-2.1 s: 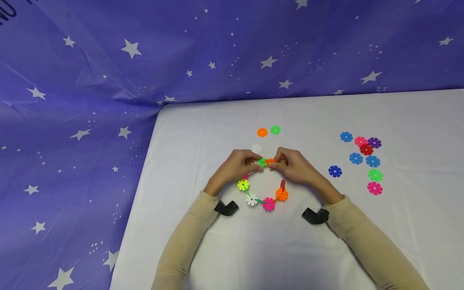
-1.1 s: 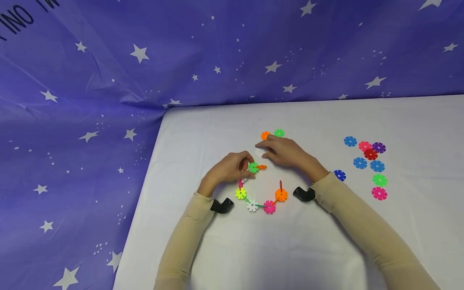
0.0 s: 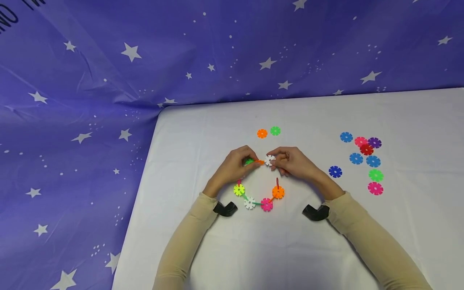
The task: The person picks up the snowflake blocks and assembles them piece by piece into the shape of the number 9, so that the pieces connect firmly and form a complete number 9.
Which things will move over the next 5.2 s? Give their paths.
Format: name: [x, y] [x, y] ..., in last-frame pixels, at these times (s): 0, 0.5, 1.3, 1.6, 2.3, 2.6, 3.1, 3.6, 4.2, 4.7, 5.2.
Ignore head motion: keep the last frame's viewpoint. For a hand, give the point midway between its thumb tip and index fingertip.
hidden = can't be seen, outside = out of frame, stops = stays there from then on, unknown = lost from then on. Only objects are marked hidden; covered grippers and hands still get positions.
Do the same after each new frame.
orange snowflake block: [262, 133] [262, 133] [262, 133] [262, 133] [274, 160] [272, 161] stops
right hand: [269, 160] [267, 160] [269, 148] [263, 134] [277, 161] [276, 164] stops

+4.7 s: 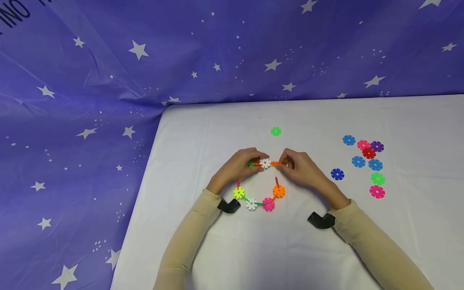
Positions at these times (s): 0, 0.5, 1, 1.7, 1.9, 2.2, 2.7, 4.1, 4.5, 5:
green snowflake block: [276, 131] [276, 131] [276, 131] [276, 131] [276, 131] [276, 131] [276, 131] [282, 155] [279, 160] [276, 161]
right hand: [278, 167] [277, 167] [277, 168] [276, 169] [278, 167] [277, 168] [277, 169] [284, 153] [280, 159] [277, 160]

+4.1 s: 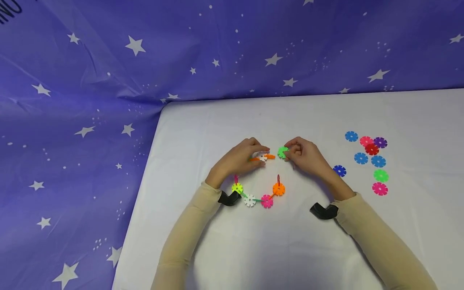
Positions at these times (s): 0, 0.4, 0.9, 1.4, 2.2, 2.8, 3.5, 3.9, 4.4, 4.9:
green snowflake block: [283, 152] [279, 158] stops
right hand: [285, 150] [281, 156] [278, 157] [277, 158] [277, 160] [278, 159] [277, 159] stops

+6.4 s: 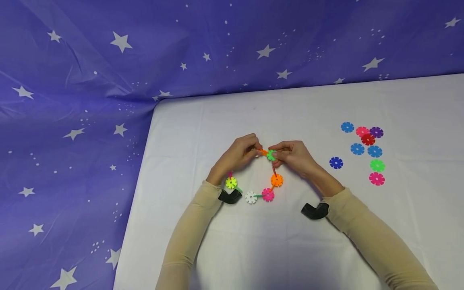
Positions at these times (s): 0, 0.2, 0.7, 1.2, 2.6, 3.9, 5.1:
white snowflake block: hidden hidden hidden [251, 150] hidden [251, 155] [258, 157]
left hand: [260, 152] [262, 152] [264, 154] [257, 149] [268, 157] [233, 187] [237, 191]
right hand: [270, 152] [270, 152] [270, 151] [273, 168] [272, 169] [260, 188] [248, 194]

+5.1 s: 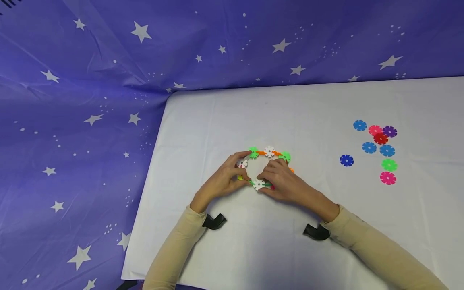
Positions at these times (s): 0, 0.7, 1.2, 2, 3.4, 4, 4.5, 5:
multicolored snowflake block assembly: [265, 168] [265, 167] [267, 168] [264, 171] [270, 159] [273, 158] stops
white snowflake block: [269, 151] [270, 150] [272, 152] [271, 154] [287, 167] [290, 166] [288, 169] [288, 170]
orange snowflake block: [278, 154] [279, 152] [280, 154] hidden [291, 159] [292, 160] stops
green snowflake block: [286, 156] [286, 154] [288, 158] [283, 164] [290, 150] [292, 149] [296, 154] [298, 157]
left hand: [247, 184] [248, 184] [248, 184] [243, 173] [255, 169] [259, 173] stops
right hand: [258, 187] [259, 187] [258, 188] [270, 168] [286, 167] [287, 167] [289, 171] [289, 172]

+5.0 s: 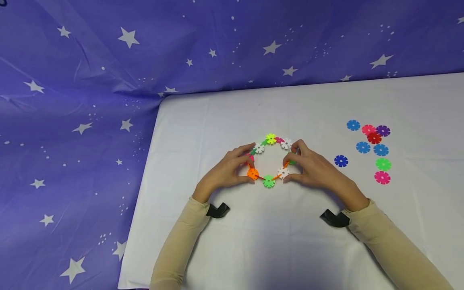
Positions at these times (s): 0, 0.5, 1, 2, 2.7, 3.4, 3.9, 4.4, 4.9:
white snowflake block: [283, 172] [283, 171] [283, 170] [284, 170] [282, 171] [288, 168] stops
green snowflake block: [292, 160] [292, 161] [294, 160] [294, 158] [294, 157] [294, 152] [294, 149] [294, 150] [290, 151]
left hand: [251, 177] [255, 177] [256, 177] [251, 174] [255, 169] [254, 167] [258, 163] [258, 160] [264, 141]
right hand: [284, 174] [284, 172] [284, 171] [285, 169] [290, 160] [287, 153] [288, 148] [289, 150] [285, 139]

